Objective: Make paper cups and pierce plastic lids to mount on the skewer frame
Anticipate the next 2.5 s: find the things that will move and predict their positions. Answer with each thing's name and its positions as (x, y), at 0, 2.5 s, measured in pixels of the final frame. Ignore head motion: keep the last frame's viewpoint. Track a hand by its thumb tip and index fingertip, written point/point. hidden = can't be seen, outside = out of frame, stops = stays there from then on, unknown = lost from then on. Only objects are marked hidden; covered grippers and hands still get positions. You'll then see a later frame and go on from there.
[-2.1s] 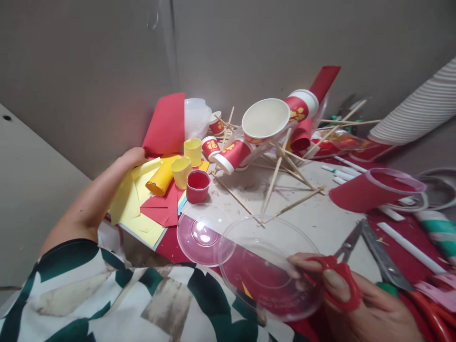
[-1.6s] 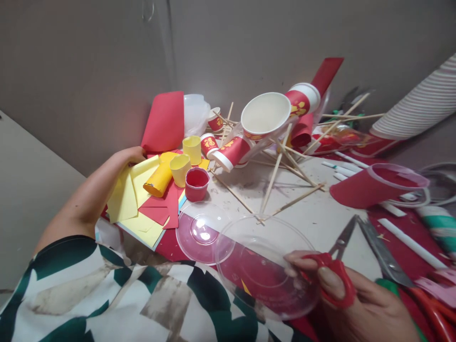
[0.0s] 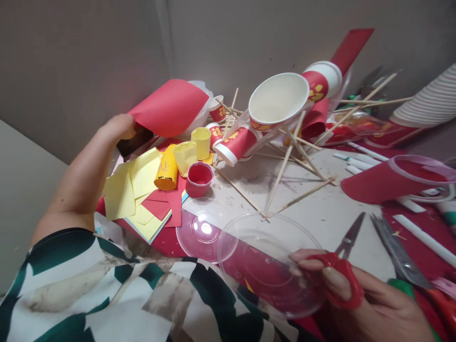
curled red paper sheet: (170, 108) (161, 138)
left hand: (142, 134)/(138, 130) (154, 150)/(143, 142)

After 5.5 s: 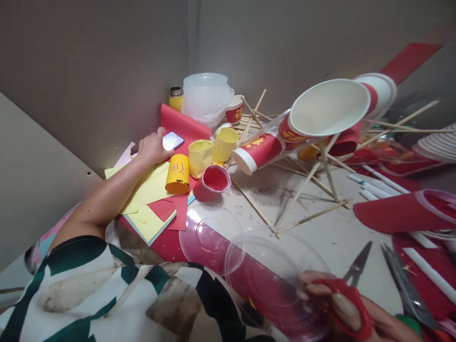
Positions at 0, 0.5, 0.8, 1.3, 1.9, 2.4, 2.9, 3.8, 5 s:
red-handled scissors: hidden hidden hidden (350, 298) (386, 320) outside outside (451, 330) (414, 311)
large clear plastic lid: hidden hidden hidden (280, 284) (294, 291) (339, 293) (343, 295) (337, 286) (324, 283)
black smartphone: (168, 143) (167, 138) (163, 138) (160, 139) (160, 136) (161, 140) (164, 148) stops
pale yellow paper cup: (200, 158) (200, 158) (200, 158) (200, 158) (200, 158) (200, 158) (200, 158) (205, 156) (168, 127)
small red paper cup with pink rim: (212, 183) (212, 183) (212, 183) (212, 183) (212, 183) (212, 183) (212, 183) (217, 180) (184, 136)
left hand: (174, 151)/(164, 133) (172, 148)/(161, 126) (168, 147)/(156, 126) (166, 147)/(153, 129) (169, 141)/(154, 124) (211, 166)/(220, 149) (232, 271)/(258, 252) (228, 174)/(228, 160) (182, 113)/(176, 105)

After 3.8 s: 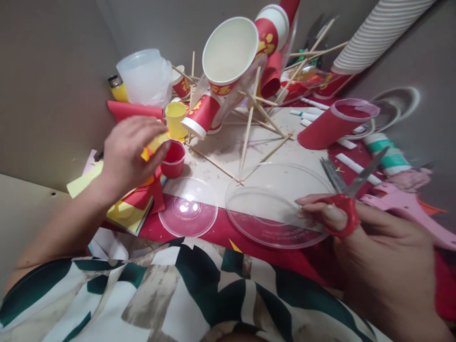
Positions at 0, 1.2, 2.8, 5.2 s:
red-handled scissors: (344, 201) (325, 199) (310, 198) (327, 188)
large clear plastic lid: (280, 205) (273, 207) (267, 208) (279, 195)
pale yellow paper cup: (157, 141) (120, 126) hidden (121, 89)
small red paper cup with pink rim: (173, 159) (138, 129) (140, 124) (140, 124)
left hand: (171, 149)/(170, 136) (123, 107)/(115, 101) (138, 87)/(139, 78) unknown
right hand: (309, 204)/(308, 202) (296, 204)/(292, 202) (286, 206)/(287, 201) (307, 187)/(296, 203)

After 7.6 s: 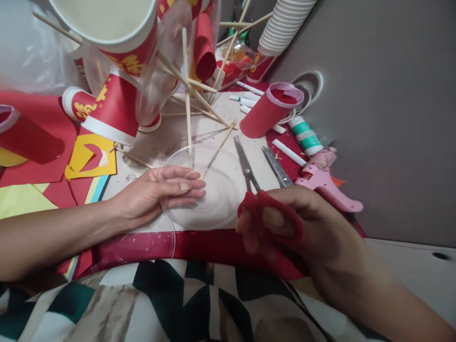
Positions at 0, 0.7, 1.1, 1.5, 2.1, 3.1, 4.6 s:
red-handled scissors: (259, 199) (233, 242) (228, 239) (227, 240) (228, 238) (230, 242) (224, 241)
large clear plastic lid: (202, 187) (202, 187) (203, 188) (201, 189) (195, 191) (202, 189) (200, 199)
left hand: (191, 187)/(198, 177) (192, 187)/(197, 177) (195, 192)/(198, 180) (196, 197)/(196, 184) (197, 199)/(195, 187) (198, 197)/(197, 185) (195, 207)/(197, 195)
right hand: (258, 205)/(242, 232) (229, 239)/(229, 281) (230, 233)/(226, 275) (228, 236)/(230, 278) (226, 230)/(240, 272) (227, 233)/(237, 277) (223, 251)/(265, 280)

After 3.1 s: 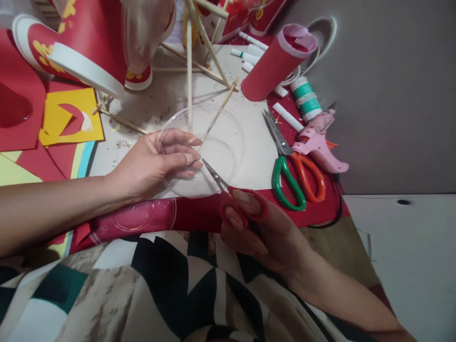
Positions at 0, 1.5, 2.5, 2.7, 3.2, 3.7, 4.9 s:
red-handled scissors: (234, 197) (225, 200) (239, 231) (240, 232) (240, 239) (243, 147) (318, 168)
large clear plastic lid: (202, 150) (200, 161) (199, 194) (195, 197) (195, 198) (195, 198) (208, 168)
left hand: (198, 159)/(197, 146) (194, 170)/(197, 156) (216, 224)/(215, 201) (210, 211)/(199, 199) (210, 198)/(214, 197) (204, 170)/(198, 173) (185, 128)/(181, 136)
right hand: (232, 187)/(239, 228) (223, 210)/(266, 227) (225, 237)/(260, 261) (243, 231)/(246, 273) (243, 236)/(235, 268) (248, 219)/(234, 169) (278, 152)/(268, 156)

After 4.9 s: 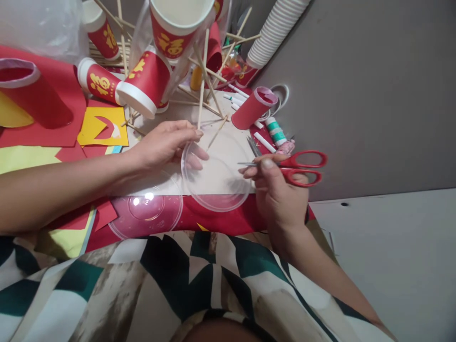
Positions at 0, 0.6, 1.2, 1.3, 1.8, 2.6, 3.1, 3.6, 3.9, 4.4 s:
red-handled scissors: (286, 168) (277, 140) (257, 148) (257, 149) (245, 158) (235, 171) (233, 170) (233, 167) (232, 166) (247, 181)
large clear plastic lid: (217, 165) (196, 151) (211, 170) (212, 170) (208, 175) (203, 179) (203, 180) (202, 181) stops
left hand: (202, 138)/(199, 143) (198, 161)/(209, 151) (214, 177)/(217, 172) (215, 178)/(217, 174) (213, 181)/(213, 180) (213, 182)/(207, 182) (212, 185)/(208, 183) (212, 186)/(207, 183) (211, 188)/(207, 186) (213, 191)/(214, 186)
right hand: (262, 158)/(256, 161) (250, 133)/(246, 134) (228, 151)/(231, 159) (228, 154)/(232, 161) (220, 164)/(223, 173) (213, 177)/(215, 187) (211, 176)/(217, 188) (209, 174)/(216, 185) (208, 173)/(214, 183) (221, 179)/(216, 183)

